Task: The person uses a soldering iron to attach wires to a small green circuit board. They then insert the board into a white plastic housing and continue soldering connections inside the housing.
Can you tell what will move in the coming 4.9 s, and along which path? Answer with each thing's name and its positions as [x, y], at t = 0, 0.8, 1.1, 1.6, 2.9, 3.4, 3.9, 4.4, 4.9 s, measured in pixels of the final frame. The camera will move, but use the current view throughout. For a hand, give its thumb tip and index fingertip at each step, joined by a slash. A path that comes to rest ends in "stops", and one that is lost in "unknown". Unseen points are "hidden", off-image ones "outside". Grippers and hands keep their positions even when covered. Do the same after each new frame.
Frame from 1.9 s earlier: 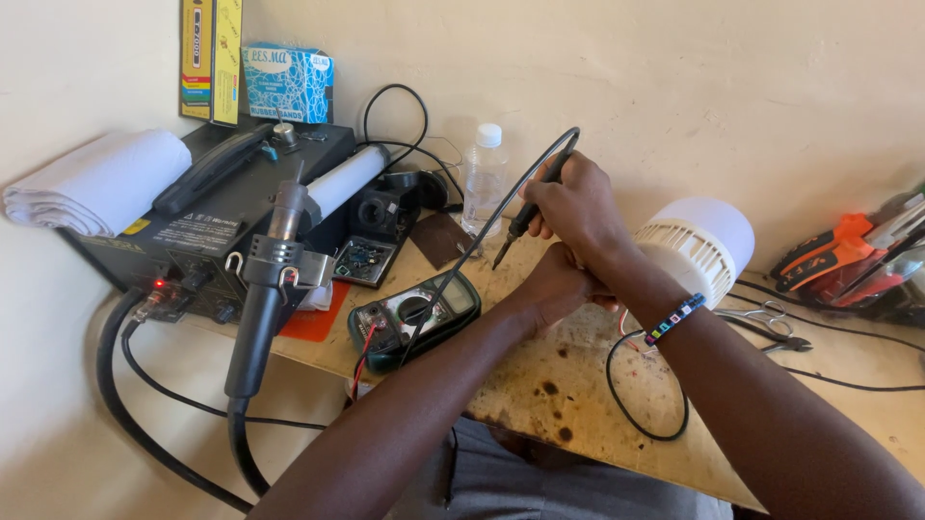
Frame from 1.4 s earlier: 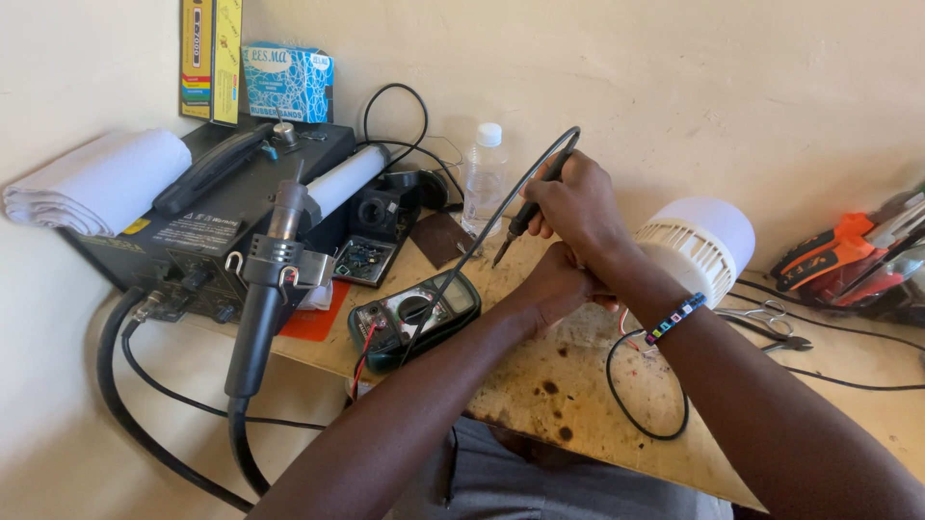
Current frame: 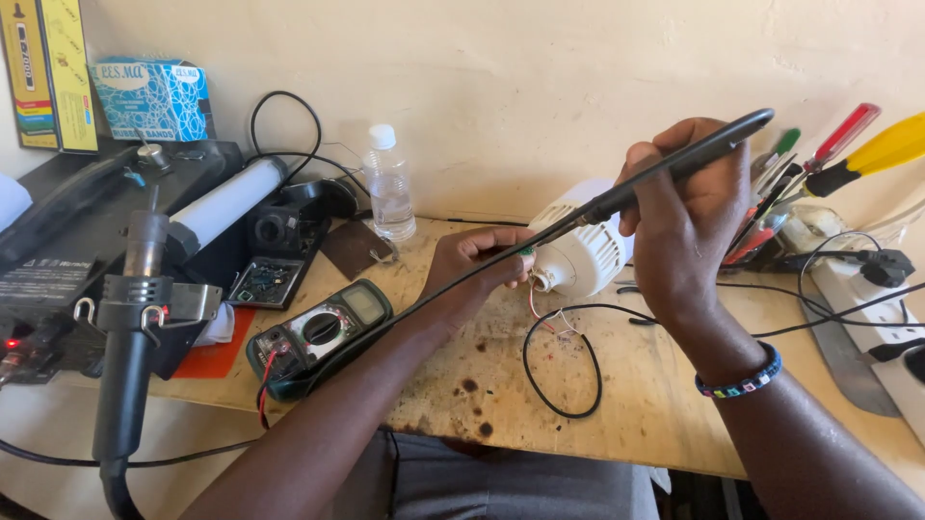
black soldering iron: [624, 195] [622, 197] [622, 197] [620, 200] [613, 205] [616, 204] [618, 202] [639, 183] [595, 171]
right hand: [641, 149]/[665, 150] [636, 147]/[660, 150] [636, 147]/[661, 151] [635, 160]/[653, 155] [622, 165]/[643, 163] [626, 155]/[651, 160] [633, 153]/[656, 159] [668, 146]/[690, 152] [585, 199]/[594, 191]

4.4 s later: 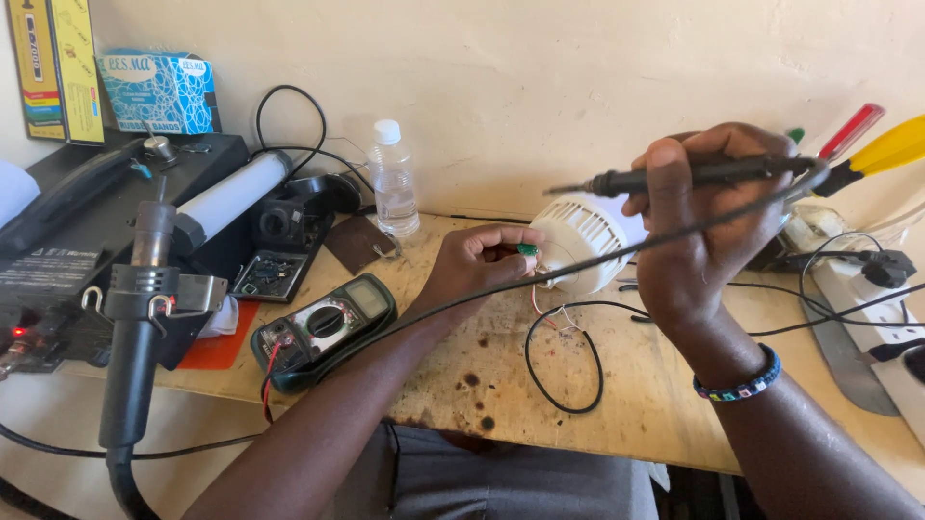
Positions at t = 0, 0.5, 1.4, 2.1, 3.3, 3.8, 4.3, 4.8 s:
black soldering iron: [645, 179] [601, 167] [544, 211] [545, 214] [557, 200] [554, 208] stops
white plastic bulb housing: [582, 241] [582, 241] [602, 216] stops
left hand: [529, 261]/[541, 239] [529, 257]/[540, 235] [529, 259]/[514, 202] [529, 257]/[514, 202] [537, 271]/[534, 263] stops
right hand: [674, 143]/[697, 149] [590, 195]/[600, 187] [546, 254]/[533, 237] [542, 250]/[524, 237] [545, 249]/[534, 222] [538, 256]/[531, 225] [540, 255]/[528, 228] [539, 257]/[528, 233]

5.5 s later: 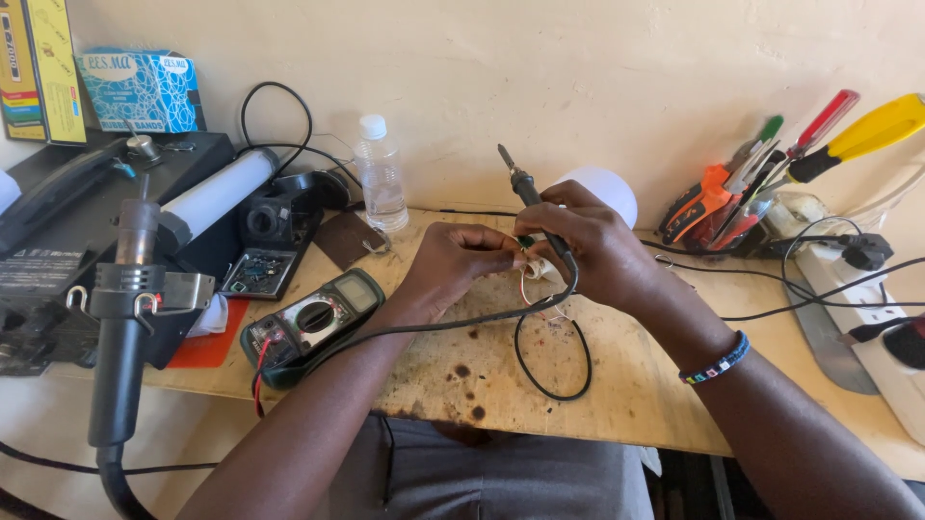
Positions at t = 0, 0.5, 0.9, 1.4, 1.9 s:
black soldering iron: [535, 202] [536, 200] [540, 196] [551, 183] [566, 165]
right hand: [519, 249]/[509, 222] [521, 248]/[512, 220] [531, 248]/[520, 222] [537, 247]/[541, 226] [533, 242]/[539, 207]

